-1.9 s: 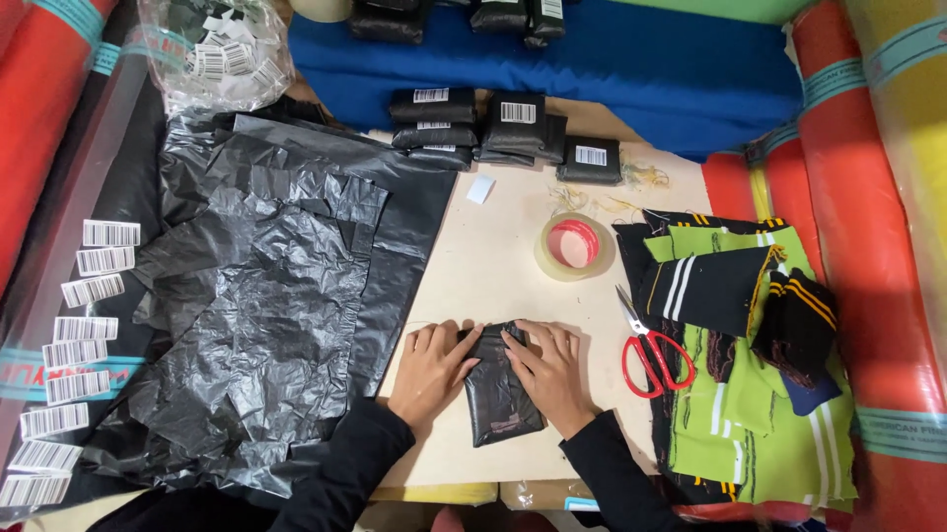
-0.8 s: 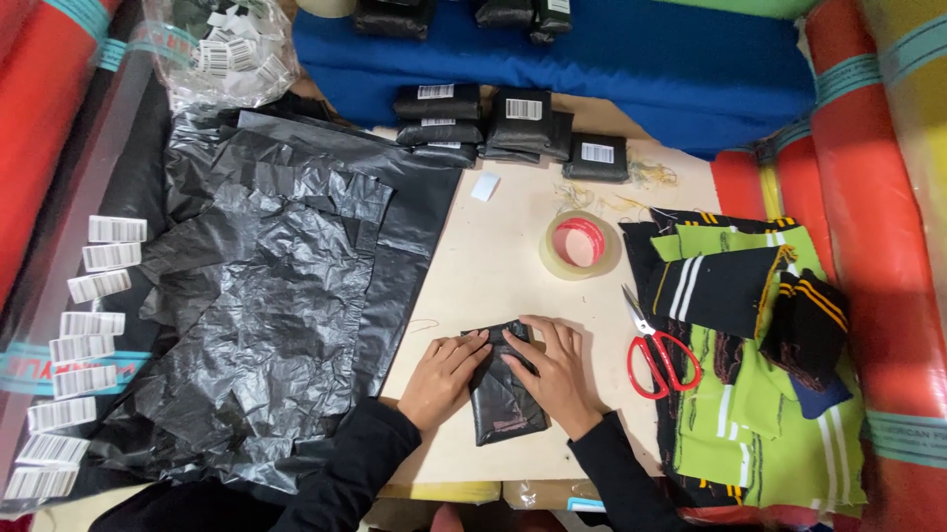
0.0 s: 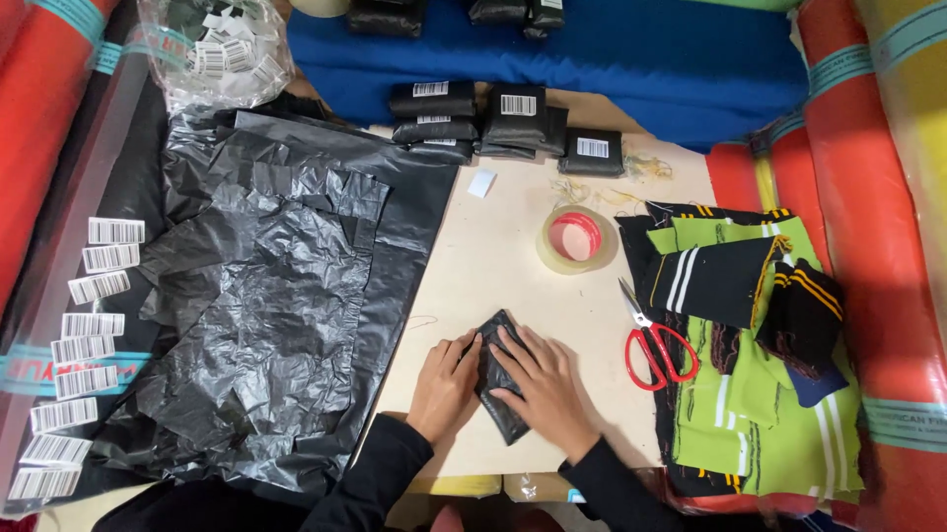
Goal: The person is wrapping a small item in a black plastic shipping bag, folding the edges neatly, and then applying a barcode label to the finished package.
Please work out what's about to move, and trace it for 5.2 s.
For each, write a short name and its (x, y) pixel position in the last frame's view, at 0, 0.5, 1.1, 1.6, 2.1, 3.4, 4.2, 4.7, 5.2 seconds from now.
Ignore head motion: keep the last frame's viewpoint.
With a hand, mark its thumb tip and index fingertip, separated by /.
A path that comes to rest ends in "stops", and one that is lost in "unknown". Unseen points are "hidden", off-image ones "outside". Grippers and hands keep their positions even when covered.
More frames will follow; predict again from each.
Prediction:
black plastic-wrapped package: (506, 377) (519, 325) (524, 326) (528, 321) stops
left hand: (473, 358)/(480, 336) (468, 379)/(488, 345) (482, 371)/(485, 340) (477, 348)/(478, 334) (503, 368)/(490, 369) (498, 348)/(498, 349) (501, 359)/(498, 355) stops
right hand: (491, 392)/(490, 347) (532, 337)/(502, 321) (504, 348)/(492, 347) (488, 370)/(506, 362) (523, 369)/(529, 363) (522, 354)/(516, 352) (526, 360)/(541, 362) (531, 356)/(544, 358) (527, 360)/(536, 360)

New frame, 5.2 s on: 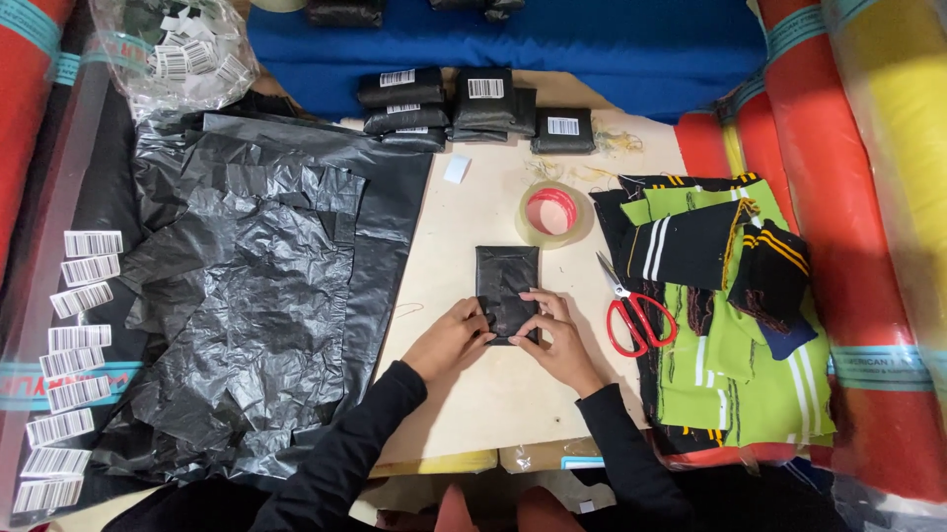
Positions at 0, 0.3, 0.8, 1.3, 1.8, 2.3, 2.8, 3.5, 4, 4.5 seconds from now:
black plastic-wrapped package: (507, 296) (506, 294) (507, 294) (473, 307) (468, 300) (463, 305) (461, 315) stops
left hand: (491, 336)/(484, 334) (485, 344)/(479, 341) (514, 347)/(508, 302) (509, 338)/(478, 305) (488, 316)/(483, 292) (489, 320)/(489, 300) (494, 322)/(503, 286) (502, 333)/(507, 301) (488, 342)/(499, 314) (485, 343)/(498, 319)
right hand: (511, 338)/(520, 338) (514, 335)/(521, 335) (522, 329)/(527, 328) (519, 347)/(521, 332) (508, 335)/(514, 298) (514, 321)/(506, 294) (496, 322)/(493, 308) (522, 325)/(522, 305) (515, 322)/(509, 319) (561, 167)/(560, 161)

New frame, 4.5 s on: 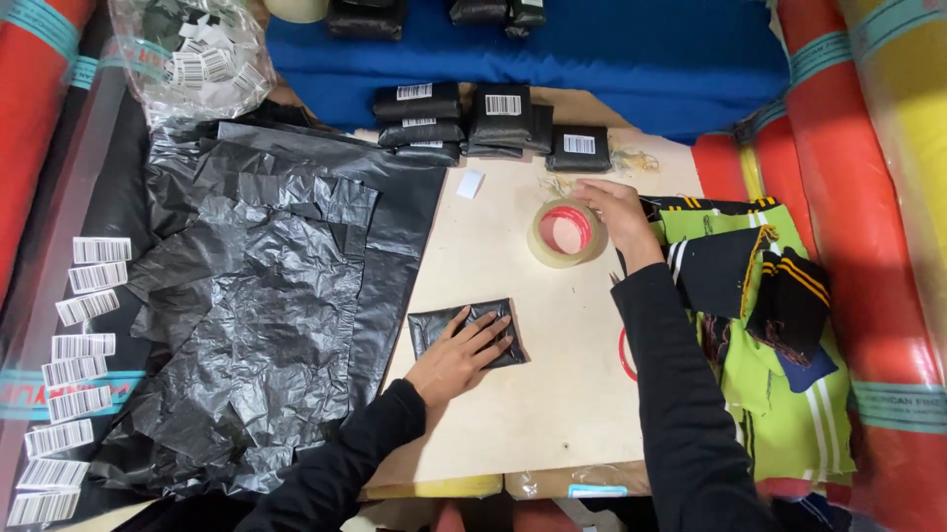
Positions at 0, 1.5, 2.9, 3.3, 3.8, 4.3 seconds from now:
right hand: (577, 188)/(575, 181) (510, 347)/(512, 301) (511, 346)/(500, 326) (505, 345)/(508, 315) (509, 347)/(511, 354) (508, 341)/(507, 347)

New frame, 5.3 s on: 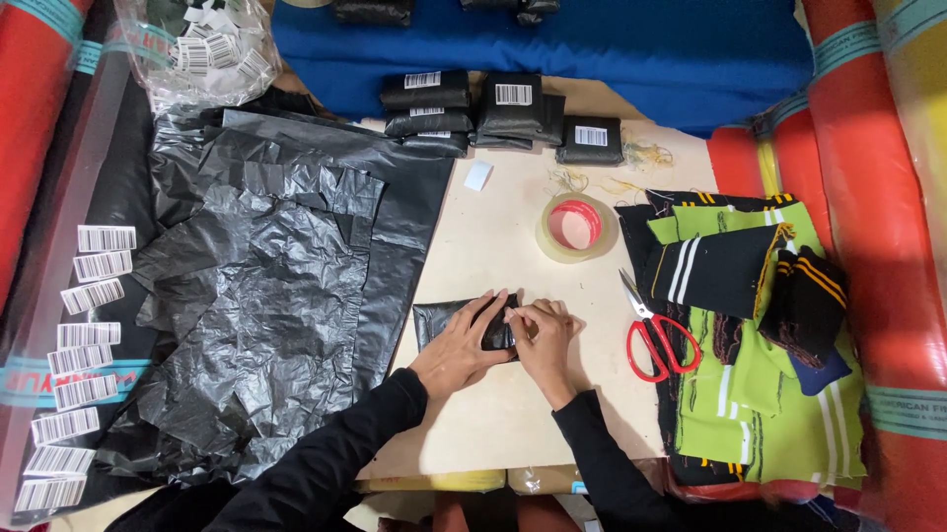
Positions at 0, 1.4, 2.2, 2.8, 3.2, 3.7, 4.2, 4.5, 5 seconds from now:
black plastic-wrapped package: (469, 331) (472, 336) (505, 316) (496, 336) stops
left hand: (491, 357)/(506, 354) (413, 327)/(399, 306) (441, 340)/(464, 333) (502, 347)/(495, 296) (504, 361)/(466, 288) (486, 342)/(472, 294) (309, 272)/(325, 271) (151, 234)/(173, 239) (114, 227)/(128, 238)
right hand: (511, 316)/(510, 319) (532, 333)/(532, 322) (566, 332)/(555, 327) (494, 334)/(491, 294) (508, 351)/(543, 291) (513, 340)/(510, 305) (516, 338)/(517, 301) stops

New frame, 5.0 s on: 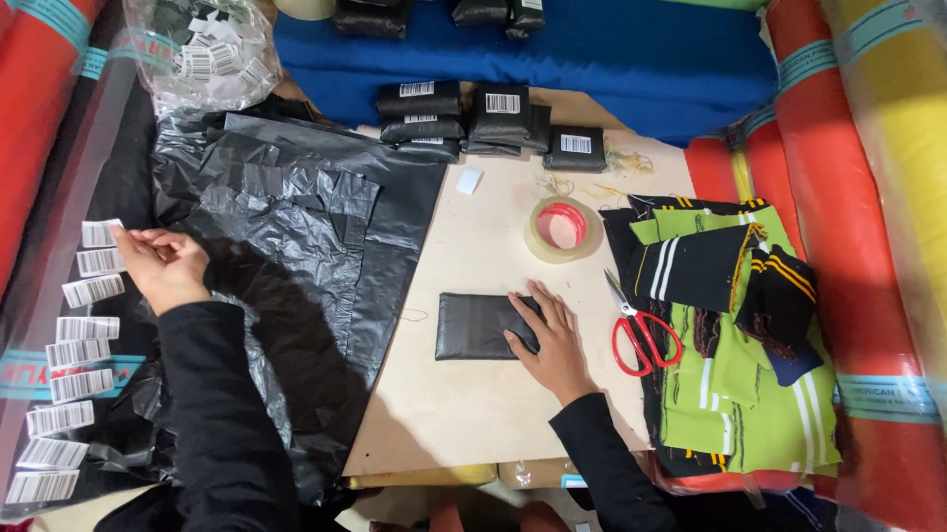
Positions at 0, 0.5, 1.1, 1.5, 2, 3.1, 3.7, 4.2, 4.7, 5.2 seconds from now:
white barcode label: (107, 233) (441, 255) (501, 333) (519, 307) (499, 337) (504, 339) (502, 337) (525, 307) (508, 341) (493, 330)
left hand: (114, 225)/(128, 235) (404, 248)/(432, 269) (473, 304)/(487, 327) (473, 355)/(457, 283) (488, 383)/(478, 303) (495, 364)/(486, 309) (499, 369)/(483, 305) (452, 326)/(446, 326) (474, 340)/(466, 323) (476, 339)/(467, 324)
right hand: (509, 331)/(509, 294) (517, 329)/(523, 298) (511, 329)/(505, 325) (521, 313)/(522, 302) (507, 338)/(503, 318) (517, 337)/(515, 313) (514, 337)/(513, 314) (528, 319)/(540, 297) (519, 335)/(529, 313) (502, 325)/(505, 303)

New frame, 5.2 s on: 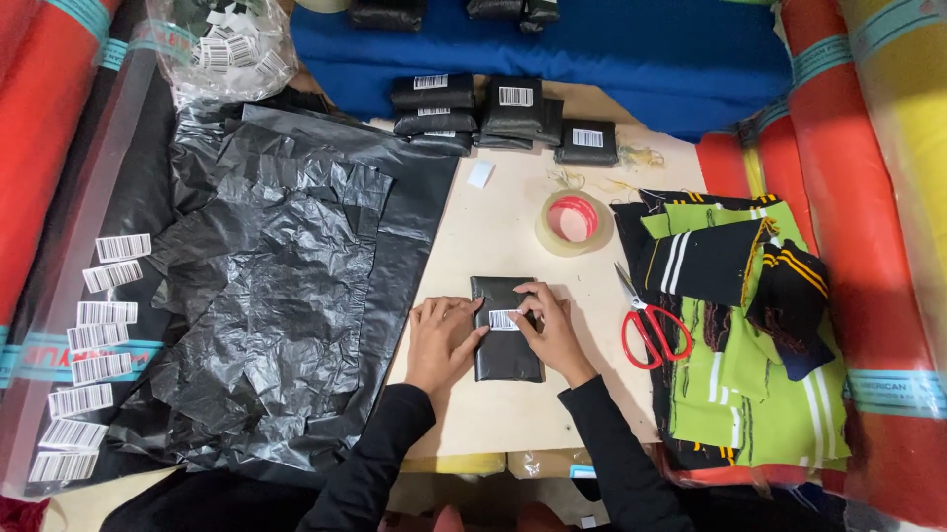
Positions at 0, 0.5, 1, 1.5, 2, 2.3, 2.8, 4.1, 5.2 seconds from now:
black plastic-wrapped package: (507, 328) (508, 329) (507, 329) (507, 330) (507, 329) (504, 328) (504, 328) (506, 331) (499, 284)
white barcode label: (505, 319) (505, 319) (504, 319) (505, 320) (505, 320) (505, 319) (502, 321) (502, 323) (500, 275)
left hand: (487, 329)/(478, 315) (490, 330)/(479, 314) (493, 329)/(482, 304) (493, 335)/(482, 306) (499, 350)/(480, 303) (499, 349)/(482, 301) (497, 347)/(482, 300) (505, 355)/(478, 286) (449, 314)/(444, 281)
right hand: (512, 316)/(516, 294) (512, 317)/(521, 278) (511, 319)/(526, 263) (541, 301)/(533, 301) (527, 320)/(520, 324) (521, 322)/(517, 327) (495, 311)/(496, 317) (500, 353)/(520, 311) (471, 330)/(501, 282)

